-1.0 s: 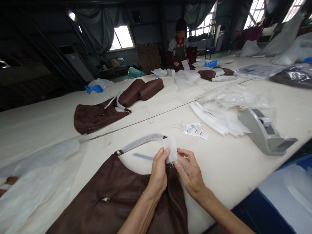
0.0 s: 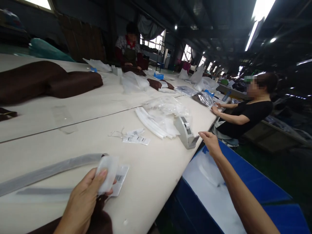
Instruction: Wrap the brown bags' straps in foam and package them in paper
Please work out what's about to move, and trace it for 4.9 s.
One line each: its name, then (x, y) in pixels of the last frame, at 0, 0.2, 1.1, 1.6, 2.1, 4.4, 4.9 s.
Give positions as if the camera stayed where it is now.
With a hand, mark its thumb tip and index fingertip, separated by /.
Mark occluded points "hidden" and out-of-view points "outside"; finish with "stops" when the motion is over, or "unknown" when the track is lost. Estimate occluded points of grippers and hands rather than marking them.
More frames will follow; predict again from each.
brown leather shoulder bag: (85, 224) (93, 224) (93, 224) outside outside outside hidden
small white foam sheet: (107, 174) (106, 175) (106, 176) (106, 181) (103, 180) (102, 183) (104, 178)
piece of clear tape: hidden hidden (196, 146) (156, 163) (110, 186) hidden hidden
left hand: (113, 168)/(109, 172) (113, 169)/(109, 172) (111, 170)/(109, 173) (105, 173)/(109, 179) (102, 175)/(106, 183) (98, 175)/(107, 178) (107, 175)/(107, 180)
right hand: (199, 133)/(198, 135) (194, 131)/(194, 135) (196, 144)/(199, 147) (158, 163)/(162, 169) (111, 179)/(122, 185) unknown

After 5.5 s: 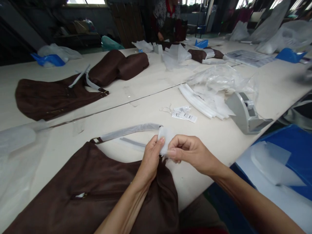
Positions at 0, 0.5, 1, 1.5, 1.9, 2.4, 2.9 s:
brown leather shoulder bag: (97, 195) (96, 190) (94, 192) (80, 180) (89, 200) (91, 192) (92, 190)
piece of clear tape: (166, 153) (162, 140) (164, 139) (165, 143) (169, 141) (166, 141) hidden
left hand: (166, 137)/(165, 143) (165, 137)/(167, 142) (161, 139)/(164, 142) (162, 138)/(166, 143) (164, 139)/(168, 140) (164, 140)/(167, 139) (166, 140)/(166, 135)
right hand: (168, 158)/(171, 161) (162, 139)/(168, 144) (163, 139)/(168, 143) (165, 143)/(170, 144) (172, 144)/(175, 139) (165, 141)/(167, 138) (161, 140)/(163, 130)

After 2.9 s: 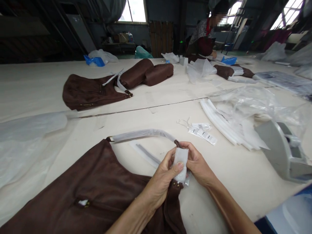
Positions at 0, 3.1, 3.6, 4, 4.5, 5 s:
brown leather shoulder bag: (100, 198) outside outside outside outside outside
small white foam sheet: (180, 164) (186, 167) (177, 177) (176, 174) (166, 181) (176, 171)
small white foam sheet: hidden hidden (131, 171) (122, 162) (125, 162) (128, 162)
left hand: (184, 162)/(183, 153) (122, 161)/(120, 163) (115, 169)/(115, 167) (128, 165)/(119, 157) (118, 173)/(124, 158) (125, 169)/(131, 162)

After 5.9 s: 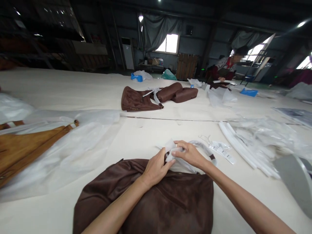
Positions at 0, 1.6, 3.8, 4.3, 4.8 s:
brown leather shoulder bag: (146, 201) (149, 195) hidden hidden (153, 192)
small white foam sheet: (214, 163) (210, 158) hidden hidden (216, 169)
piece of clear tape: hidden hidden outside outside (176, 155)
left hand: (174, 160)/(171, 153) (164, 159)/(169, 155) unknown
right hand: (173, 153)/(175, 155) (176, 158)/(170, 160) outside outside (179, 154)/(180, 160)

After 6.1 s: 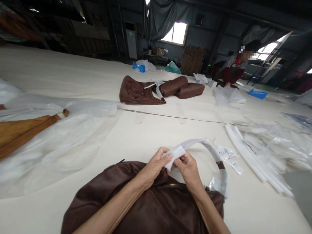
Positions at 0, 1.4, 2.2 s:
brown leather shoulder bag: (146, 205) (157, 216) (156, 204)
small white foam sheet: (222, 182) (233, 172) hidden
small white foam sheet: (174, 156) (157, 126) (161, 136)
left hand: (174, 154)/(172, 157) (159, 128)/(156, 133) (158, 133)/(155, 146)
right hand: (174, 158)/(174, 158) (215, 179)/(217, 161) (170, 129)/(170, 126)

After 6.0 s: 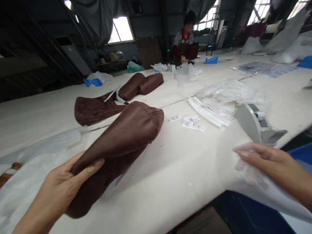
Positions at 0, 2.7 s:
brown leather shoulder bag: (115, 153) (140, 172)
large translucent white paper sheet: (249, 169) (127, 130)
left hand: (103, 162)/(100, 149) (125, 124)/(124, 126)

